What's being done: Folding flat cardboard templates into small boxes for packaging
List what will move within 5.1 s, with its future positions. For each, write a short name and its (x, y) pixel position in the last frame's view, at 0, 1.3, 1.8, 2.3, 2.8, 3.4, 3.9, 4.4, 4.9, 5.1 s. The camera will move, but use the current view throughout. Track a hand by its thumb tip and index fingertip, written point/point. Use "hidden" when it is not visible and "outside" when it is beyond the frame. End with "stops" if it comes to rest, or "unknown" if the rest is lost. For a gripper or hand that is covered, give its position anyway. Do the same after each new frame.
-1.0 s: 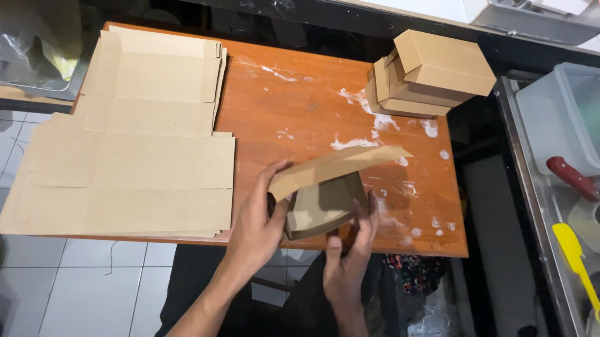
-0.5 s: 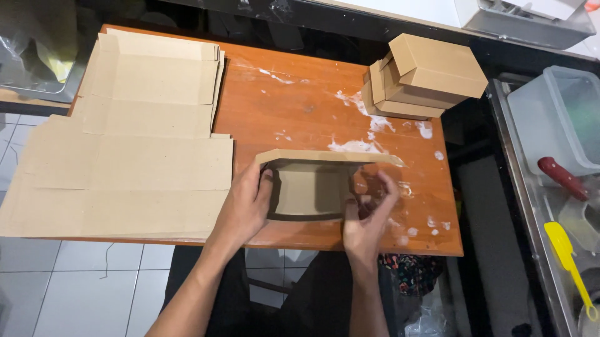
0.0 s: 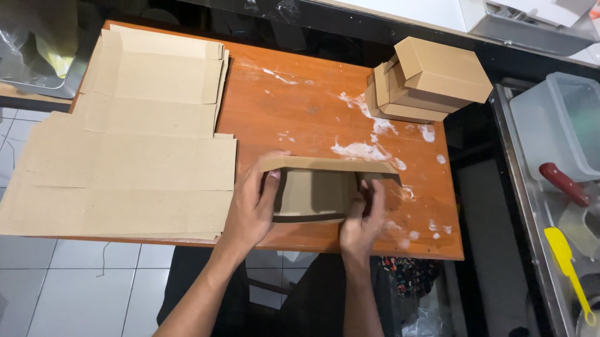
brown cardboard box: (319, 188) (316, 184) (313, 198) (325, 203) (313, 184) (305, 196) (308, 198) (309, 194) (304, 189) (306, 184)
left hand: (272, 166)/(290, 150) (257, 162)/(283, 153) (249, 180)/(281, 160) (265, 210)/(285, 173) (274, 222)/(255, 168) (255, 209)/(270, 156) (240, 214)/(280, 167) (245, 210)/(277, 168) (246, 212)/(272, 161) (267, 217)/(273, 162)
right hand: (362, 201)/(370, 178) (371, 176)/(368, 166) (371, 186)/(359, 173) (363, 182)/(362, 174) (372, 183)/(364, 181) (347, 207)/(353, 189) (350, 218)/(363, 194) (339, 219)/(353, 201) (342, 226)/(358, 192) (343, 220)/(356, 196)

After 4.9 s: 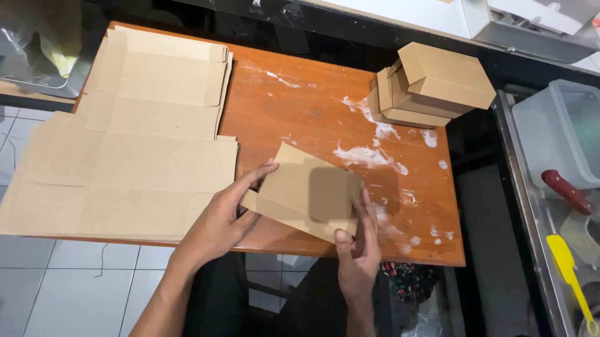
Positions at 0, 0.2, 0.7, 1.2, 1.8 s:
brown cardboard box: (307, 194) (309, 188) (313, 181) (313, 180) (309, 186)
left hand: (248, 215)/(276, 165) (270, 221)/(277, 166) (259, 190)/(262, 180) (266, 200)/(267, 180) (268, 208)/(256, 235)
right hand: (345, 232)/(361, 198) (345, 226)/(359, 202) (347, 222)/(357, 201) (348, 221)/(353, 197) (349, 219)/(345, 196)

